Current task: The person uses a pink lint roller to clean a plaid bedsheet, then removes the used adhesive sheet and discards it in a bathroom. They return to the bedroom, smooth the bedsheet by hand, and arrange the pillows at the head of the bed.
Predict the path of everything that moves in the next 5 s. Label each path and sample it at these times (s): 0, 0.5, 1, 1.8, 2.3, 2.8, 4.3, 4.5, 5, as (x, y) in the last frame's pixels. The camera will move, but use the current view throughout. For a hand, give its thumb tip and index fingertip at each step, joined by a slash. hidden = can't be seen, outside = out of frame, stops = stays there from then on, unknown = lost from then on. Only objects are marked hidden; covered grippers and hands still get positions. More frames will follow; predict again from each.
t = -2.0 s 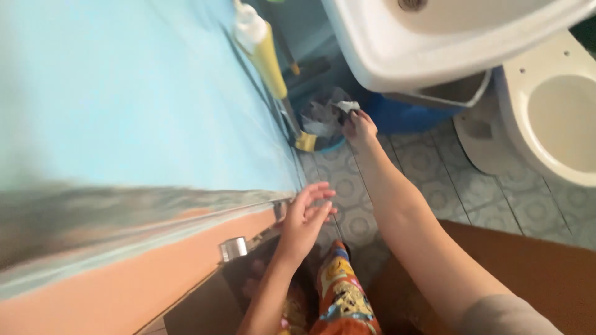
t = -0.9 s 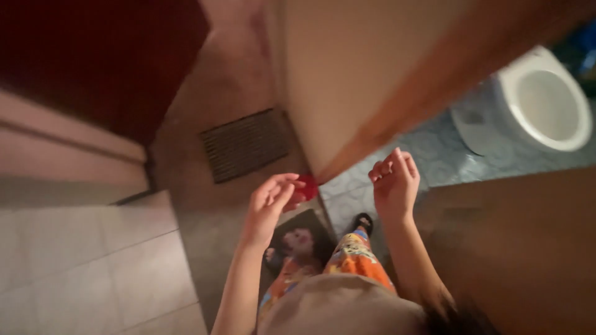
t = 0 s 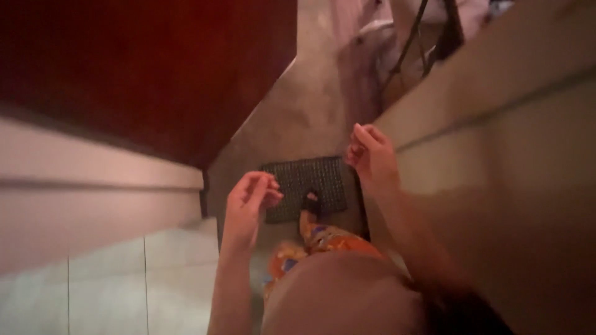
left hand: (266, 178)/(273, 180) outside outside outside outside outside outside outside outside
right hand: (355, 126)/(357, 138) outside outside outside outside outside outside outside outside

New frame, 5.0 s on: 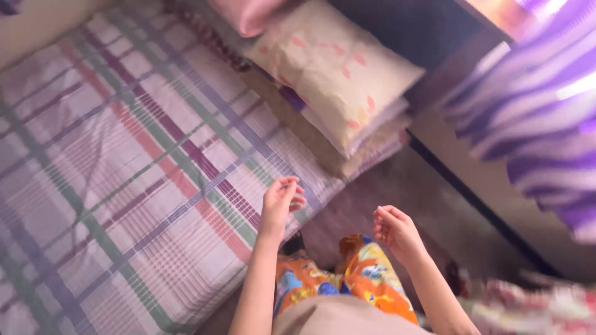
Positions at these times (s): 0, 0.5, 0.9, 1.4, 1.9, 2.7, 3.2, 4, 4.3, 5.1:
plaid bedsheet: (130, 172) (130, 172) (130, 172) (130, 172) (261, 218) (261, 218) (254, 228) (149, 185) stops
left hand: (294, 183)/(297, 180) (303, 223)/(307, 225) (311, 228)/(313, 228) (303, 221)/(300, 226) (307, 225)/(303, 230) (311, 225)/(303, 230) (309, 234)/(302, 245) outside outside outside
right hand: (378, 209)/(376, 213) (366, 189)/(369, 192) (347, 191)/(347, 191) (340, 190)/(340, 190) (339, 190)/(340, 188) (349, 181)/(347, 187) (353, 195)/(360, 193) (211, 321)/(209, 301) outside outside

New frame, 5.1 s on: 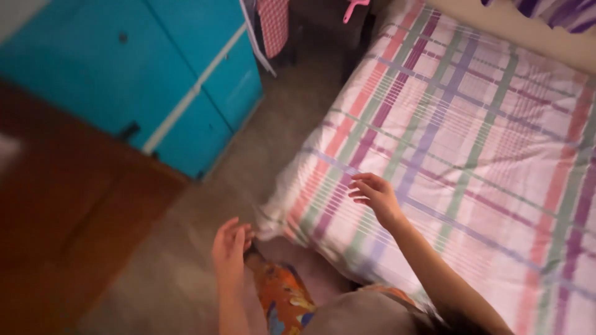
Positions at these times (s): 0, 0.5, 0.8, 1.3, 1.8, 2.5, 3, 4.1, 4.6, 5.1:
plaid bedsheet: (456, 158) (456, 158) (456, 158) (456, 158) (456, 158) (456, 158) (456, 158) (434, 109) (428, 105) (420, 111)
left hand: (240, 230)/(237, 221) (158, 120)/(165, 116) (184, 77)/(190, 75) outside outside outside outside (439, 14)/(437, 17) (439, 13)/(444, 20) (427, 7)/(434, 5)
right hand: (356, 183)/(354, 181) (308, 161)/(310, 161) (302, 105)/(303, 105) (343, 16)/(343, 20) outside outside (417, 31)/(426, 38) (410, 29)/(415, 34) (411, 30)/(416, 35) (401, 47)/(408, 52)

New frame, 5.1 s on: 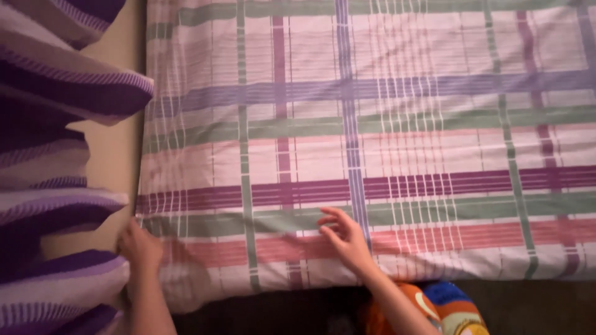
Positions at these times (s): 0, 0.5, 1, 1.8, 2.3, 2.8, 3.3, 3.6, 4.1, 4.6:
plaid bedsheet: (372, 130) (365, 140) (365, 146) (398, 148) (396, 168) (392, 170) (394, 153) (397, 150) (392, 162) (391, 165)
left hand: (144, 229)/(133, 218) (150, 275)/(137, 245) (311, 273)/(314, 266) (353, 251)/(355, 229) (344, 217)/(336, 190) (410, 224)/(411, 201) (354, 183)/(351, 158) (290, 185)/(277, 167) (396, 172)/(399, 149) (315, 145)/(303, 123)
right hand: (323, 228)/(322, 208) (396, 228)/(398, 213) (478, 246)/(477, 253) (475, 241)/(483, 238) (495, 220)/(513, 198) (398, 221)/(404, 193) (498, 204)/(520, 185) (540, 229)/(578, 234) (441, 173)/(454, 149) (544, 198)/(577, 206)

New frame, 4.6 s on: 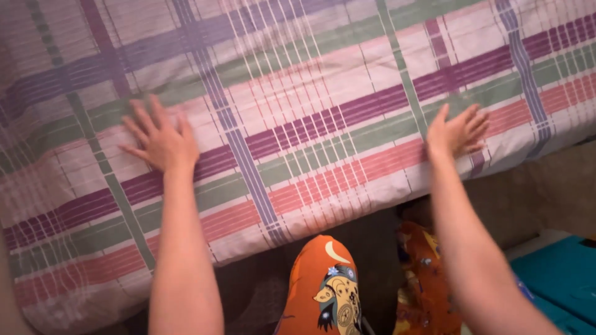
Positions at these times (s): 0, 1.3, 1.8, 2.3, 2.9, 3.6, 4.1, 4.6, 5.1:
plaid bedsheet: (275, 116) (273, 117) (266, 109) (273, 95) (326, 106) (356, 64) outside outside outside
left hand: (182, 119)/(152, 96) (284, 143)/(274, 119) (172, 205)/(139, 206) (207, 173)/(175, 170) (372, 62)/(353, 33) (490, 64)/(489, 20) (552, 113)/(558, 75) outside outside
right hand: (444, 105)/(477, 104) (303, 168)/(309, 138) (398, 161)/(416, 145) (401, 131)/(425, 109) (491, 52)/(512, 27) (519, 15)/outside (577, 136)/(595, 132) outside outside

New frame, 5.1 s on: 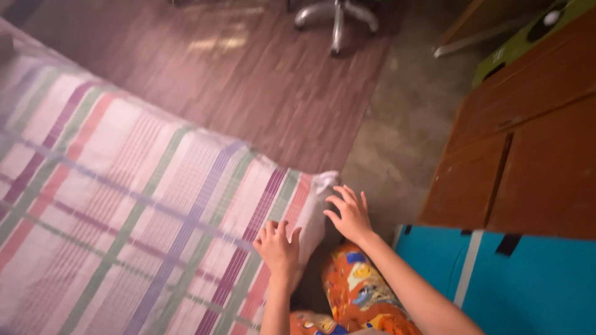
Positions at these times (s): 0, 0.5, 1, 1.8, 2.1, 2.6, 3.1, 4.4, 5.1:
plaid bedsheet: (121, 219) (121, 219) (121, 219) (121, 219) (121, 219) (121, 219) (107, 186) (112, 169) (118, 165)
left hand: (299, 229)/(287, 223) (317, 144)/(297, 132) (267, 64)/(246, 60) (146, 30)/(127, 38) (136, 53)/(116, 65) (48, 80)/(27, 98) (59, 131)/(46, 144) (91, 89)/(81, 94) (83, 136)/(71, 142)
right hand: (327, 213)/(328, 203) (347, 121)/(341, 107) (300, 50)/(289, 42) outside (133, 7)/(106, 3) (77, 38)/(48, 39) (83, 116)/(69, 125) unknown

